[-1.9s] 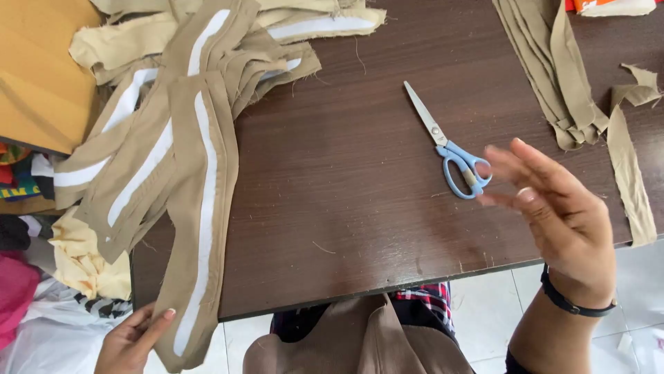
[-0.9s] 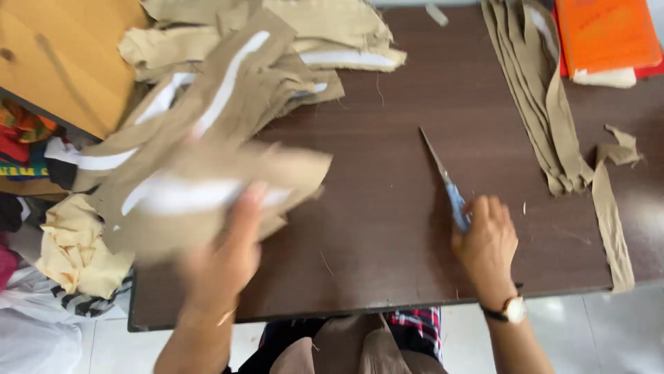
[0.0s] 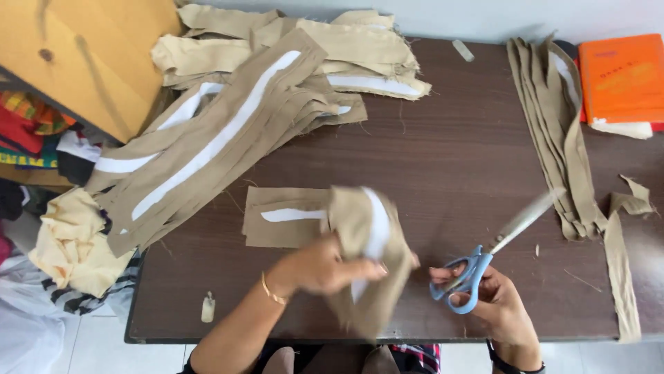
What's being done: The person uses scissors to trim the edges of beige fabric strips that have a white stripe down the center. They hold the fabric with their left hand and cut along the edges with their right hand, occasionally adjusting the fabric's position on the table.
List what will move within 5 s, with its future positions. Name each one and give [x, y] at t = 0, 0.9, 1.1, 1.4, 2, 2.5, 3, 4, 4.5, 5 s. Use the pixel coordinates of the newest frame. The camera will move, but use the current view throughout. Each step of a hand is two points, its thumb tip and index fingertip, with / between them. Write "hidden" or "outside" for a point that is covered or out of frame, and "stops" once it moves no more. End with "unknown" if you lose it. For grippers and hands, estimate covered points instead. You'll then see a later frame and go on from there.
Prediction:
blue-handled scissors: [490, 249] [593, 256] [587, 270] [552, 232] [534, 190] [528, 192] [473, 162] [516, 167] [511, 166] [501, 161]
beige fabric strip with white stripe: [355, 226] [368, 256] [336, 251] [344, 253] [333, 209] [334, 165] [338, 163] [346, 172] [339, 184] [308, 179]
left hand: [381, 266]/[372, 272] [283, 292]/[272, 294] [235, 247]/[225, 238] [336, 301]/[324, 292] [419, 311]/[428, 305] [402, 190]/[410, 183] [407, 193]/[403, 168] [382, 182]/[381, 177] [367, 183]/[374, 179] [306, 170]/[314, 174]
right hand: [453, 299]/[454, 275] [506, 266]/[530, 268] [510, 291]/[540, 296] [485, 254]/[514, 253] [459, 224]/[480, 222] [436, 204]/[466, 211] [425, 209]/[440, 199] [439, 198]/[466, 194] [445, 216]/[470, 204] [443, 213]/[464, 202]

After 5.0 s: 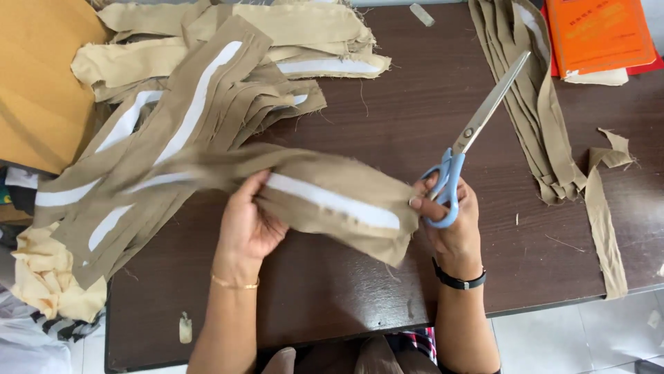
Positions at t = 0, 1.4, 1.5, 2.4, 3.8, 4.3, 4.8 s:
blue-handled scissors: [464, 141] [454, 139] [458, 138] [371, 283] [374, 285] [375, 292] [374, 292]
beige fabric strip with white stripe: [272, 181] [278, 191] [278, 185] [259, 187] stops
left hand: [263, 174]/[274, 177] [370, 205]/[376, 203] [373, 204]/[380, 195] [319, 184]/[322, 191] [325, 194]/[329, 198] [333, 202]/[328, 222] [332, 198]/[335, 197]
right hand: [411, 202]/[432, 188] [400, 197]/[421, 183] [401, 193]/[421, 181] [359, 358]/[360, 319] [351, 324]/[364, 325] [351, 332]/[365, 334] [349, 340]/[362, 327]

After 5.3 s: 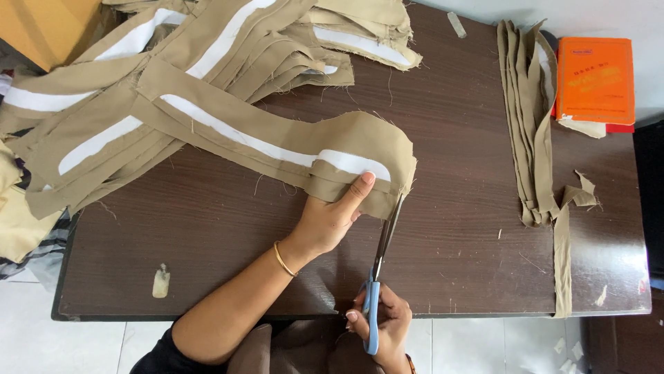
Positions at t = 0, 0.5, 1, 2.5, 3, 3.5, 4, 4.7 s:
blue-handled scissors: [377, 272] [384, 280] [387, 273] [386, 280] [381, 283] [389, 277] [385, 274] [381, 271]
left hand: [370, 176]/[366, 187] [375, 181]/[369, 198] [379, 186]/[373, 201] [373, 180]/[366, 197] [373, 177]/[366, 196] [380, 186]/[379, 187] [379, 185]/[369, 203] [378, 183]/[377, 189]
right hand: [345, 310]/[358, 307] [357, 322]/[361, 314] [359, 319]/[364, 307] [356, 320]/[363, 316] [356, 329]/[364, 325] [369, 322]/[371, 317] [358, 315]/[367, 312] [353, 307]/[364, 312]

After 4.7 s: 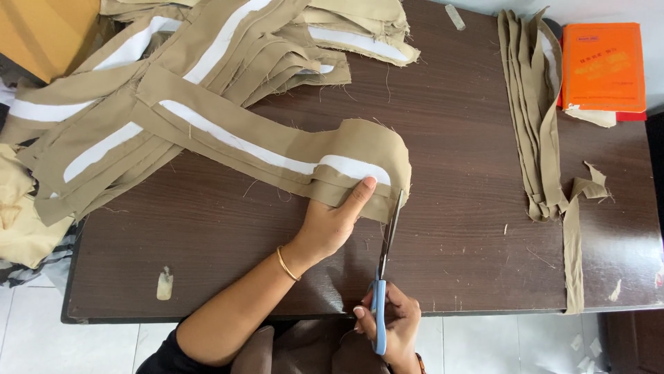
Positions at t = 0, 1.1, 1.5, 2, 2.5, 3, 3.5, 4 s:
blue-handled scissors: [382, 268] [392, 263] [392, 263] [387, 267] [395, 269] stops
left hand: [372, 179]/[372, 186] [384, 191]/[385, 197] [385, 194]/[390, 191] [385, 194]/[387, 200] [388, 199]/[393, 194] [390, 203]/[395, 201] stops
right hand: [354, 305]/[365, 310] [363, 307]/[371, 303] [364, 298]/[374, 309] [361, 299]/[373, 315] [371, 317]/[377, 311] [375, 314]/[377, 302] [370, 303]/[378, 313] [371, 303]/[380, 317]

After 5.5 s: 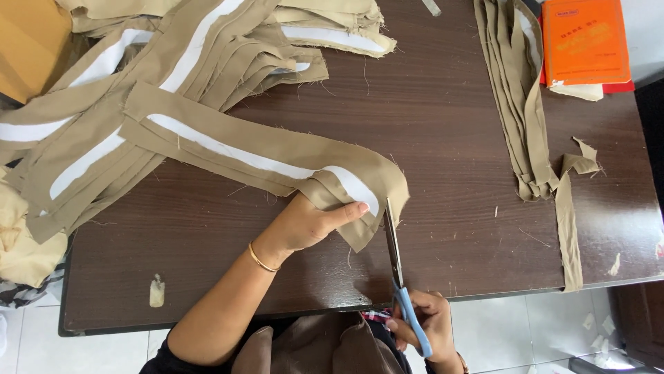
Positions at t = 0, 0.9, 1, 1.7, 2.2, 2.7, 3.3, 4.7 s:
blue-handled scissors: [397, 276] [398, 270] [397, 269] [401, 278] [402, 269] [386, 280] [367, 257] [358, 264]
beige fabric strip with white stripe: [274, 165] [275, 170] [274, 170] [283, 176] [375, 106] [359, 147] [300, 94] [307, 132]
left hand: [365, 207]/[369, 219] [365, 218]/[366, 220] [365, 218]/[365, 224] [365, 228]/[360, 237] [385, 127]/[381, 101] [360, 157]/[349, 124] [321, 136]/[306, 109] [337, 227]/[308, 224]
right hand: [382, 321]/[400, 325] [387, 317]/[398, 318] [387, 316]/[399, 318] [390, 319]/[410, 325] [386, 317]/[403, 322] [377, 325]/[393, 332] [356, 303]/[373, 312] [346, 311]/[354, 316]

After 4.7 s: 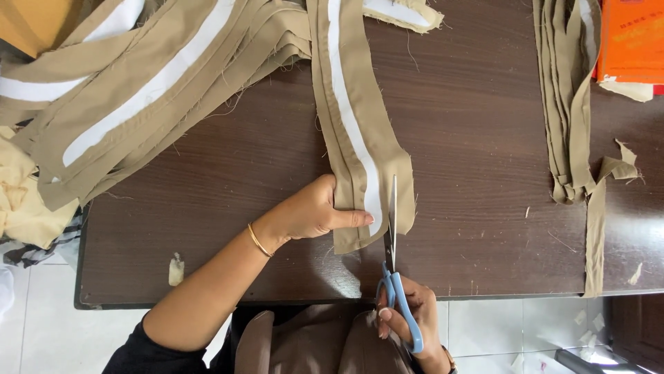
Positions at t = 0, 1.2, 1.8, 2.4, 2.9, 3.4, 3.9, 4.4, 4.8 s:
blue-handled scissors: [390, 259] [385, 267] [389, 256] [387, 253] [383, 239] [385, 197] [379, 199] [386, 222] [386, 261]
beige fabric strip with white stripe: [351, 114] [351, 115] [358, 120] [358, 120] [357, 115] [360, 107] [346, 101] [354, 117] [354, 121]
left hand: [373, 220]/[343, 214] [372, 187]/[349, 206] [374, 197]/[380, 199] [373, 196]/[373, 204] [365, 189]/[370, 189] [333, 141]/[338, 117] [304, 132]/[315, 113] [344, 157]/[342, 141] [370, 195]/[373, 191]
right hand: [377, 308]/[382, 311] [365, 311]/[380, 320] [371, 308]/[380, 307] [367, 298]/[380, 304] [367, 282]/[380, 292] [405, 261]/[414, 247] [410, 254]/[414, 241] [399, 277]/[414, 269] [373, 310]/[385, 313]

